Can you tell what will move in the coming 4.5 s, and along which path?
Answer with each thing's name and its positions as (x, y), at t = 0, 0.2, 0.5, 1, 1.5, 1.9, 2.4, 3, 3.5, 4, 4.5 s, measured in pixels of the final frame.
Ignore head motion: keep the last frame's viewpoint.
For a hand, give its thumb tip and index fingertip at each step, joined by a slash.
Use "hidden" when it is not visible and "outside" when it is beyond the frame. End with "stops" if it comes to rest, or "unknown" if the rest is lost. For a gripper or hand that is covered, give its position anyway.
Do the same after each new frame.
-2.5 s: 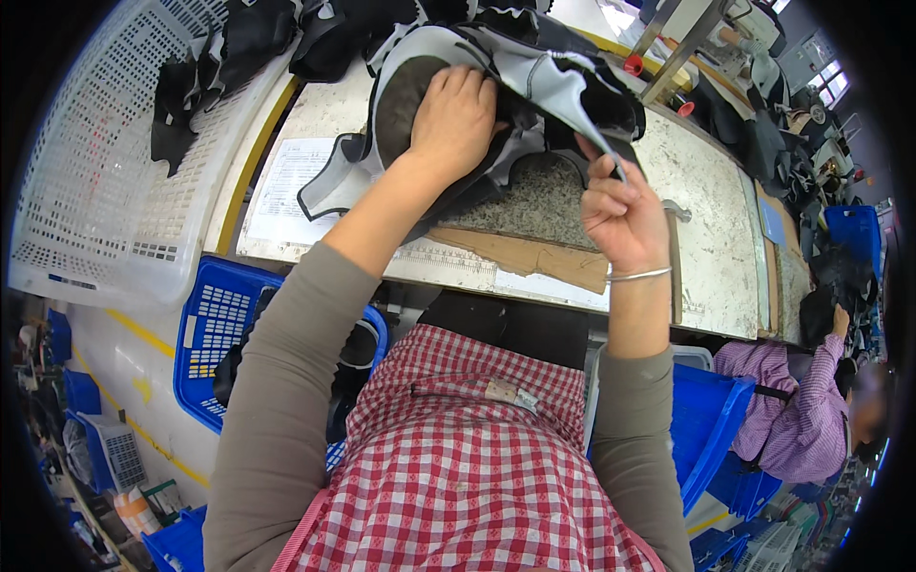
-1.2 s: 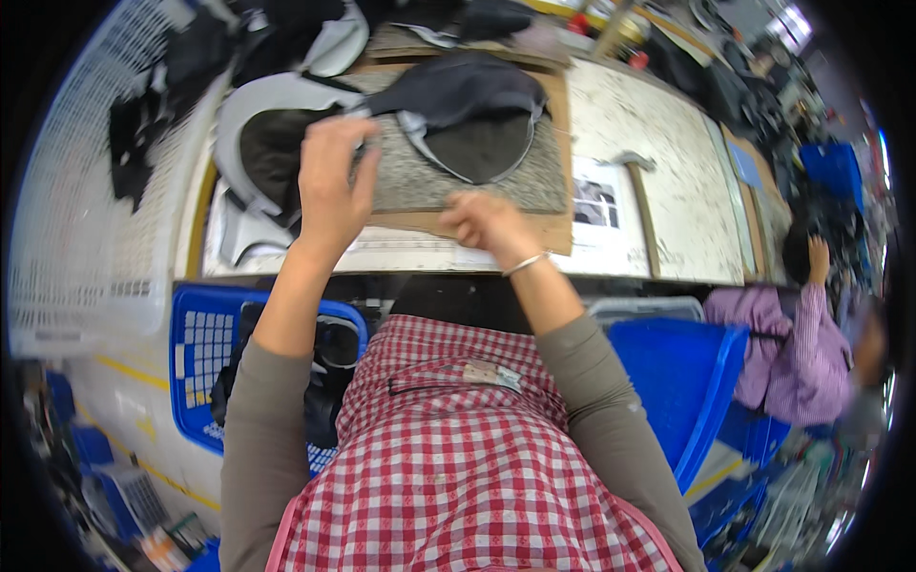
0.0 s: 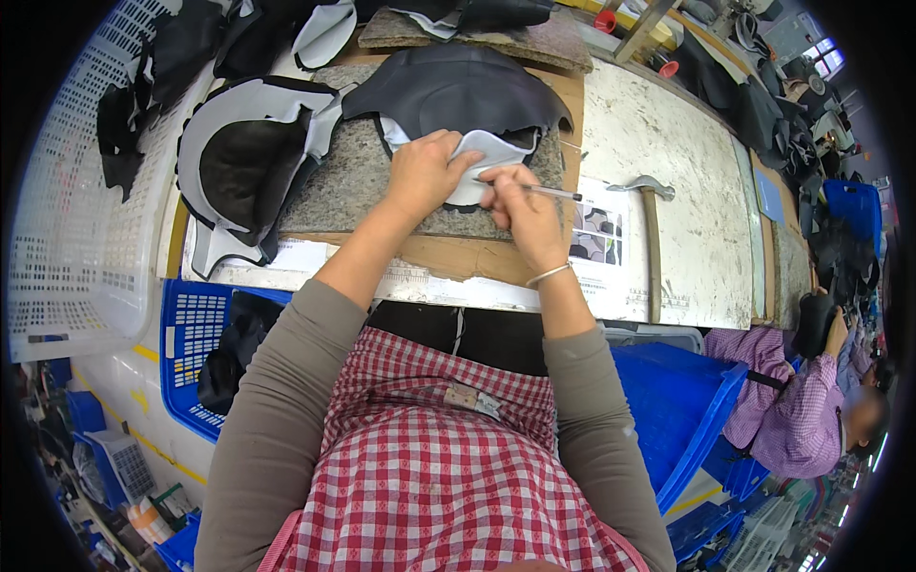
pen: (537, 189) (543, 203) (538, 196) (538, 195) (631, 276) (575, 326) (566, 355) (512, 214) (517, 194) (557, 204) (609, 187)
black shoe upper with gray lining: (458, 114) (455, 114) (454, 114) (453, 113) (589, 116) (596, 137) stops
black shoe upper with gray lining: (255, 160) (255, 160) (255, 160) (255, 160) (255, 160) (254, 159) (356, 49) (462, 116) (467, 122) (463, 121) (470, 160)
left hand: (481, 156)/(457, 155) (485, 173)/(470, 155) (485, 174)/(474, 154) (484, 172)/(471, 154) (619, 178)/(627, 142) (219, 104)/(209, 68) (320, 118)/(311, 112) (448, 152)/(447, 142) (458, 140)/(450, 133) (457, 149)/(450, 144) (406, 225)/(393, 208)
right hand: (508, 169)/(497, 179) (500, 180)/(505, 194) (495, 178)/(511, 192) (491, 180)/(507, 194) (597, 232)/(592, 231) (541, 305)/(539, 307) (527, 327)/(526, 316) (468, 197)/(484, 196) (470, 181)/(489, 195) (531, 181)/(531, 188) (564, 128)/(563, 143)

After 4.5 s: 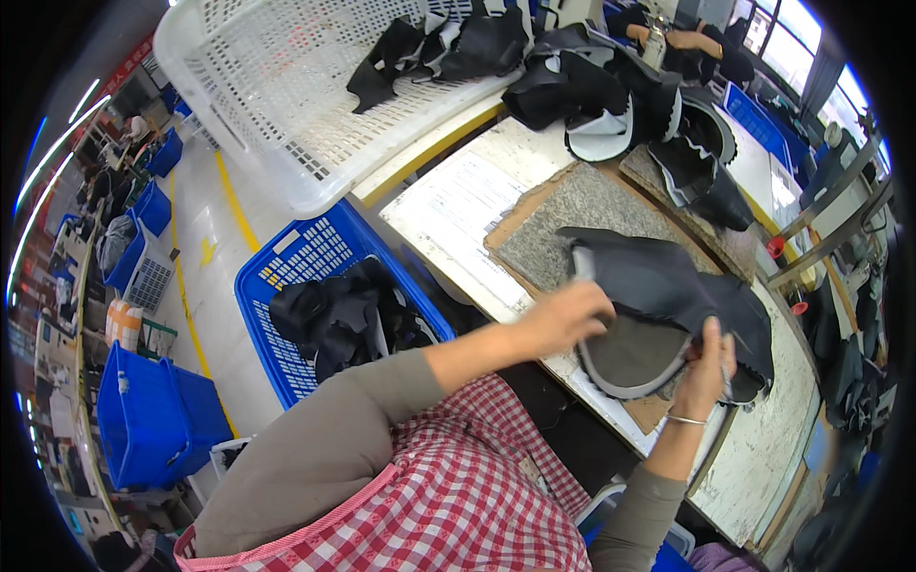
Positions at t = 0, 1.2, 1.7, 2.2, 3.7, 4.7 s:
pen: (724, 375) (674, 365) (630, 348) (654, 346) (677, 364) (681, 401)
white plastic basket: (322, 93) (260, 132) (381, 130) stops
black shoe upper with gray lining: (640, 303) (780, 337) (780, 337) (780, 337) (780, 337) hidden
black shoe upper with gray lining: (487, 46) (487, 46) (472, 73) (541, 152) (679, 278) (726, 333)
black shoe upper with gray lining: hidden hidden hidden hidden (479, 94) (469, 76)
left hand: (593, 320)/(596, 303) (195, 193)/(176, 187) (428, 104)/(406, 75) (529, 63)/(538, 57) (667, 309)/(668, 289) (502, 101)/(479, 74)
right hand: (721, 320)/(714, 330) (668, 322)/(658, 306) (628, 317)/(643, 299) (642, 320)/(662, 295) (662, 332)/(663, 349) (688, 381)/(684, 368)

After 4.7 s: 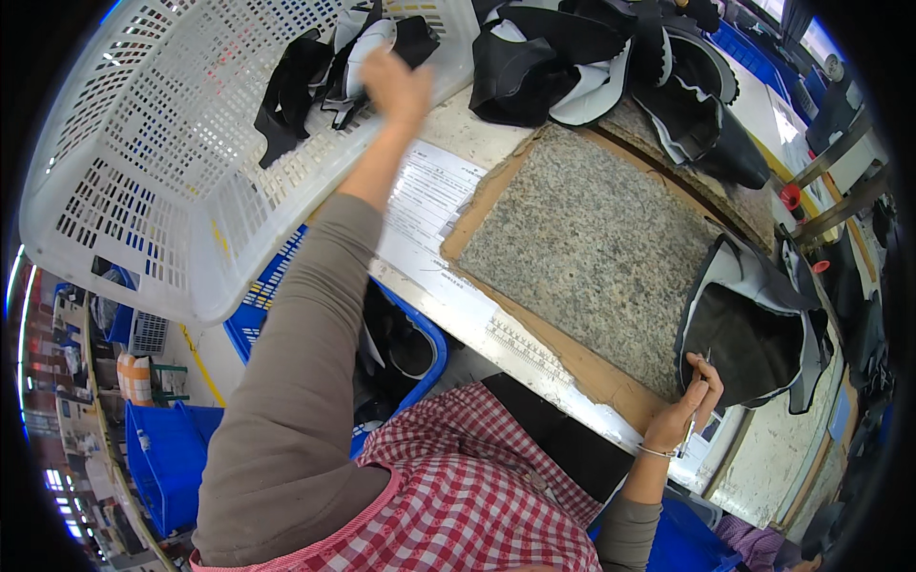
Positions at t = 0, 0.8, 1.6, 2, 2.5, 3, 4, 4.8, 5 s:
pen: (696, 408) (669, 317) (694, 393) (678, 354) (657, 321) (716, 376) (664, 396) (626, 373) (627, 372)
black shoe upper with gray lining: (747, 326) (746, 359) stops
black shoe upper with gray lining: (379, 54) (795, 289) (650, 226) (646, 219) (648, 226) (647, 233) (785, 238) stops
black shoe upper with gray lining: (326, 64) (326, 64) (326, 64) (326, 64) (326, 64) (326, 64) (345, 65) (383, 58) (467, 102)
left hand: (439, 70)/(402, 45) outside/(725, 36) (575, 282)/(601, 246) (644, 258)/(630, 254) (650, 265)/(633, 262) (644, 277)/(630, 276) (343, 119)/(337, 100) (354, 42)/(356, 46) (331, 84)/(367, 68)
right hand: (704, 385)/(698, 366) (687, 330)/(718, 320) (689, 356)/(707, 353) (654, 308)/(645, 311) (626, 290)/(635, 309) (711, 301)/(727, 294) (675, 333)/(679, 319) (610, 341)/(633, 320) (597, 335)/(656, 301)

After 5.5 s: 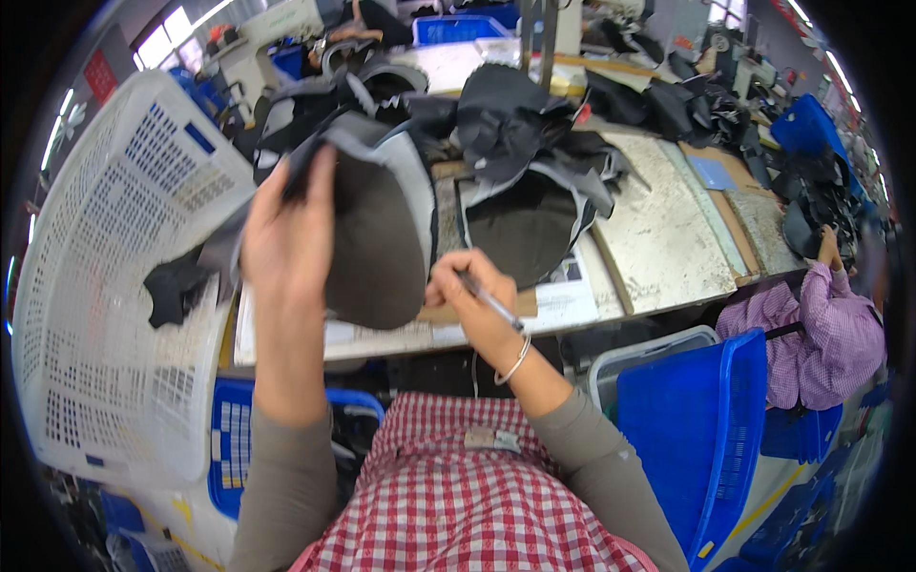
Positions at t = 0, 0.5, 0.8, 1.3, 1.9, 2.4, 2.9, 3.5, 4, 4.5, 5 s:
pen: (487, 299) (503, 284) (440, 249) (433, 250) (472, 252) hidden hidden (700, 281) (574, 255) (455, 238) (457, 275)
black shoe upper with gray lining: (351, 214) (381, 232) (386, 225) (396, 231) (387, 238) (370, 246) (539, 88) (480, 149) stops
black shoe upper with gray lining: (179, 286) (179, 286) (179, 286) (179, 286) (179, 286) (179, 286) (179, 286) (193, 262) (320, 316) (371, 232) (369, 252)
left hand: (283, 165)/(304, 143) (411, 280)/(401, 254) (397, 229)/(387, 227) (388, 221)/(378, 220) (389, 253)/(380, 254) (366, 350)/(361, 349) (197, 327)/(185, 316) (167, 267)/(167, 259) (195, 256)/(196, 224) (307, 222)/(317, 197) (399, 258)/(391, 249)
right hand: (441, 272)/(440, 270) (456, 268)/(455, 261) (402, 258)/(418, 262) (399, 256)/(418, 259) (432, 237)/(443, 211) (363, 206)/(369, 191) (578, 51)/(586, 39) (678, 238)/(679, 233) (434, 254)/(393, 264) (410, 231)/(412, 221) (416, 263)/(420, 266)

